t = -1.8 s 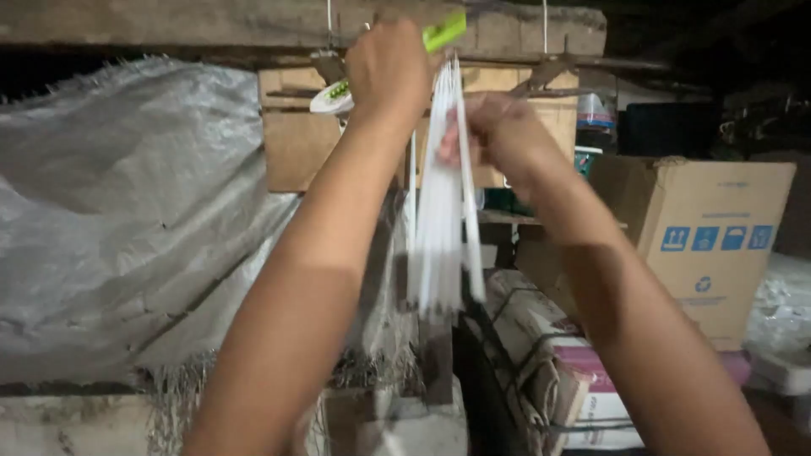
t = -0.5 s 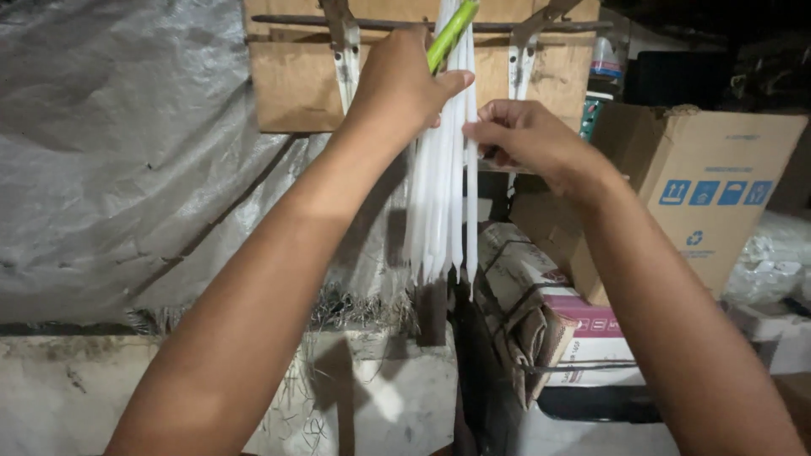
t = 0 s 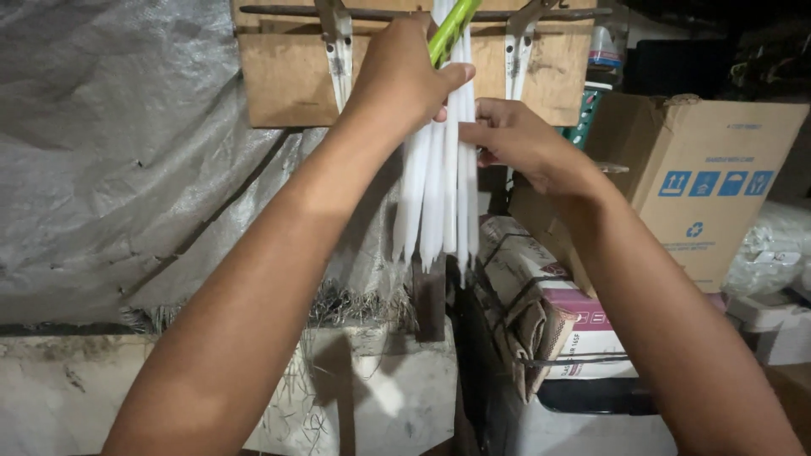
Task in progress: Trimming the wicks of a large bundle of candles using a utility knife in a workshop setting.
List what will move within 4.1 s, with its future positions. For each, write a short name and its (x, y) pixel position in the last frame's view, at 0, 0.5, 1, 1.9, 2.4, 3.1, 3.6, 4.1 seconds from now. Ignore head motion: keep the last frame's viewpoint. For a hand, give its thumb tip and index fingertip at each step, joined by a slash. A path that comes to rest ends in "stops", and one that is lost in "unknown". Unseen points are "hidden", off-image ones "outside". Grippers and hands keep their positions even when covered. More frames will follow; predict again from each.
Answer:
green utility knife: (446, 35) (449, 43) (441, 49) (444, 67) (419, 243) (387, 251) (355, 277) (379, 289)
bundle of white candles: (441, 137) (441, 139) (452, 139) (449, 151) (446, 139) (450, 138) (438, 142) (436, 151)
left hand: (470, 65)/(448, 54) (465, 74)/(448, 59) (462, 80)/(442, 72) (467, 83)/(454, 89) (437, 259)/(428, 258) (414, 260)/(410, 258) (375, 273)/(371, 270) (396, 295)/(385, 297)
right hand: (451, 131)/(447, 130) (467, 108)/(453, 127) (462, 143)/(466, 154) (479, 82)/(435, 88) (445, 136)/(442, 141) (475, 87)/(459, 130) (454, 108)/(449, 142) (452, 123)/(439, 150)

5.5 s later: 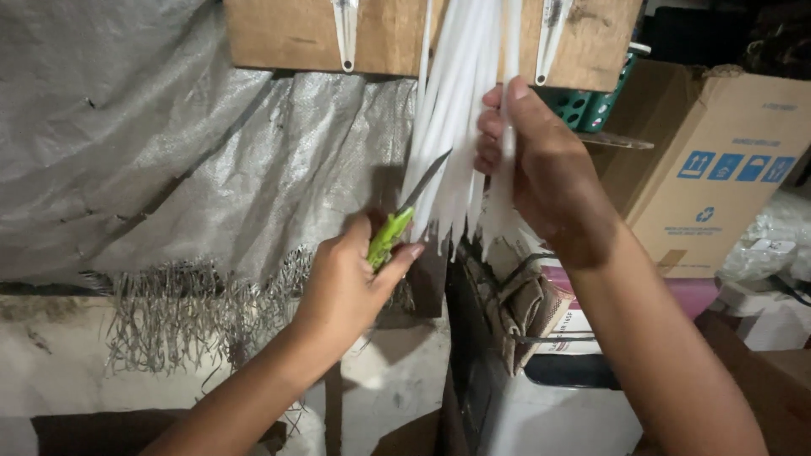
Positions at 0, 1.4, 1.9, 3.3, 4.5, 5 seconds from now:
green utility knife: (392, 232) (374, 234) (389, 238) (432, 181) (439, 216) (365, 232)
left hand: (416, 254)/(389, 234) (399, 239)/(381, 244) (410, 240)/(391, 245) (443, 192)/(424, 192) (465, 244)/(441, 228) (364, 220)/(364, 264)
right hand: (516, 83)/(487, 111) (517, 190)/(464, 208) (498, 247)/(481, 263) (462, 275)/(480, 271) (464, 154)/(449, 184) (483, 161)/(463, 186)

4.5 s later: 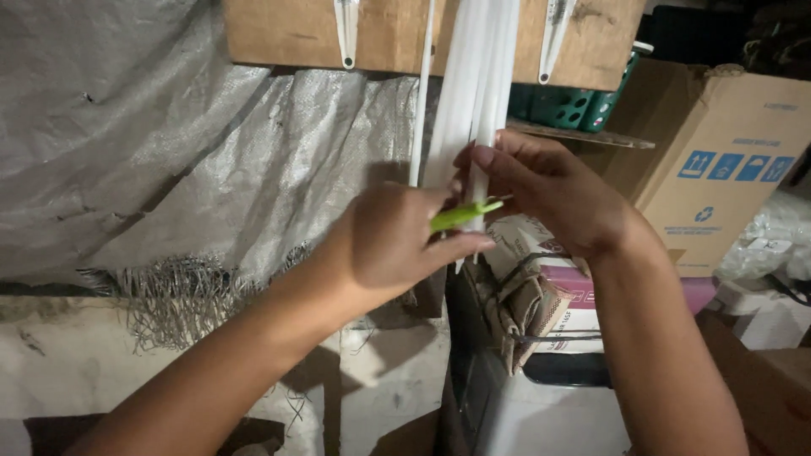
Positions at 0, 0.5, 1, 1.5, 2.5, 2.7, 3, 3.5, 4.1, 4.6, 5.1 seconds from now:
green utility knife: (450, 218) (374, 234) (396, 234) (396, 235) (461, 161) (462, 156) (446, 151) (391, 208) (378, 249) (432, 217) (455, 140)
bundle of white candles: (473, 108) (472, 107) (484, 105) (473, 107) (468, 94) (468, 94) (466, 103) (461, 98) (474, 99) (480, 106) (464, 94)
left hand: (477, 247)/(452, 230) (374, 222)/(373, 266) (399, 240)/(386, 265) (410, 248)/(397, 259) (470, 143)/(457, 164) (477, 164)/(456, 164) (463, 164)/(434, 174) (417, 221)/(372, 253) (400, 233)/(405, 270) (452, 244)/(426, 224) (474, 157)/(446, 151)
right hand: (479, 156)/(462, 186) (496, 163)/(474, 188) (488, 259)/(478, 258) (492, 264)/(485, 262) (453, 236)/(474, 224) (455, 228)/(463, 231) (457, 256)/(532, 223) (491, 168)/(494, 215) (515, 201)/(507, 220) (508, 230)/(504, 228) (440, 227)/(441, 232)

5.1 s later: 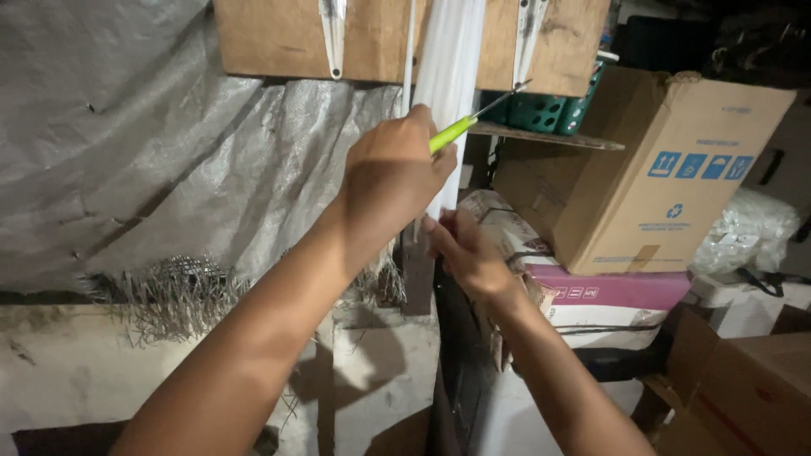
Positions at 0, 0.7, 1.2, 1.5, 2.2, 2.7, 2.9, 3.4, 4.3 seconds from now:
green utility knife: (440, 141) (441, 157) (425, 170) (441, 156) (370, 246) (369, 231) (374, 230) (382, 227) (357, 230)
bundle of white candles: (447, 99) (454, 102) (455, 114) (457, 110) (449, 117) (452, 112) (453, 110) (457, 112) (449, 111)
left hand: (458, 156)/(432, 150) (463, 193)/(449, 118) (449, 195)/(433, 175) (464, 198)/(455, 164) (394, 247)/(383, 249) (380, 218)/(371, 245) (379, 232)/(377, 247) (374, 234)/(379, 250) (364, 242)/(355, 249)
right hand: (428, 221)/(430, 227) (481, 83)/(446, 103) (488, 71)/(446, 106) (469, 101)/(448, 118) (466, 105)/(452, 138) (463, 233)/(449, 257) (472, 232)/(453, 254) (466, 239)/(451, 262) (356, 370)/(346, 376)

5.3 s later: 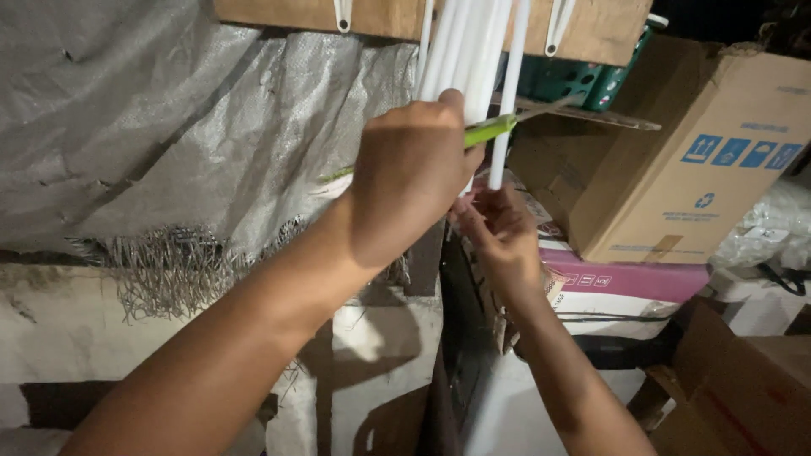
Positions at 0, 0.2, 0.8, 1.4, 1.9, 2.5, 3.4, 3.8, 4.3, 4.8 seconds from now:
green utility knife: (463, 138) (458, 128) (474, 131) (376, 221) (393, 225) (448, 183) (367, 216) (366, 208) (384, 209) (358, 220)
bundle of white candles: (471, 70) (473, 74) (460, 64) (469, 95) (465, 90) (471, 88) (463, 89) (467, 87) stops
left hand: (481, 150)/(463, 145) (471, 147)/(449, 157) (493, 178)/(471, 138) (391, 212)/(378, 239) (403, 219)/(377, 241) (485, 211)/(466, 230) (375, 202)/(368, 232) (371, 195)/(366, 232) (388, 200)/(372, 231) (375, 235)/(345, 247)
right hand: (460, 204)/(466, 196) (490, 204)/(496, 208) (516, 124)/(476, 149) (495, 114)/(472, 148) (495, 118)/(471, 153) (502, 124)/(473, 158) (486, 129)/(467, 150) (485, 222)/(482, 235) (482, 231)/(468, 247) (376, 409)/(366, 348)

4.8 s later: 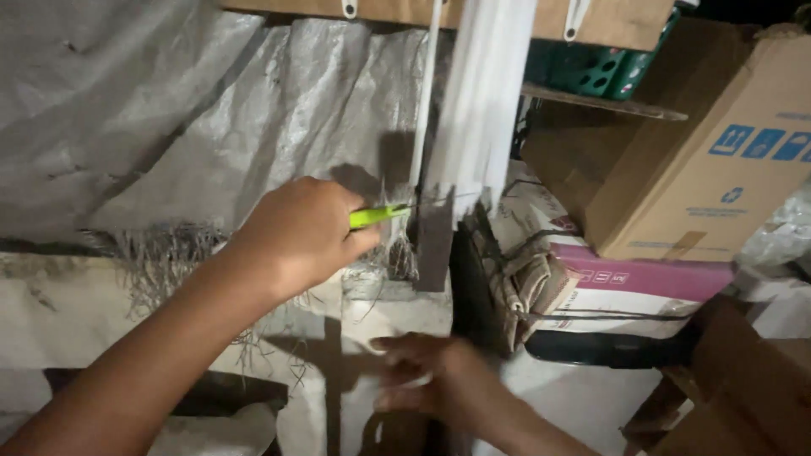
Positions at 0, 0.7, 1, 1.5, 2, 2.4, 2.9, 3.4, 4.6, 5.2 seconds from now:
green utility knife: (362, 218) (495, 125) (476, 129) (507, 117) (483, 150) (364, 209) (366, 209) (414, 205) (458, 119) (398, 159)
bundle of white candles: (482, 76) (474, 58) (471, 66) (506, 72) (471, 70) (476, 75) (479, 75) (483, 71) (486, 70) (475, 69)
left hand: (380, 233)/(349, 246) (495, 127)/(484, 106) (483, 131)/(464, 124) (506, 161)/(483, 78) (499, 181)/(473, 107) (357, 197)/(367, 229) (374, 194)/(373, 217) (421, 218)/(429, 228) (468, 130)/(445, 105) (423, 175)/(390, 181)
right hand: (382, 412)/(372, 348) (462, 212)/(467, 188) (456, 202)/(456, 204) (531, 207)/(491, 227) (477, 84)/(468, 133) (494, 89)/(470, 132) (484, 224)/(466, 233) (487, 239)/(469, 254) (458, 218)/(460, 234) (493, 163)/(494, 179)

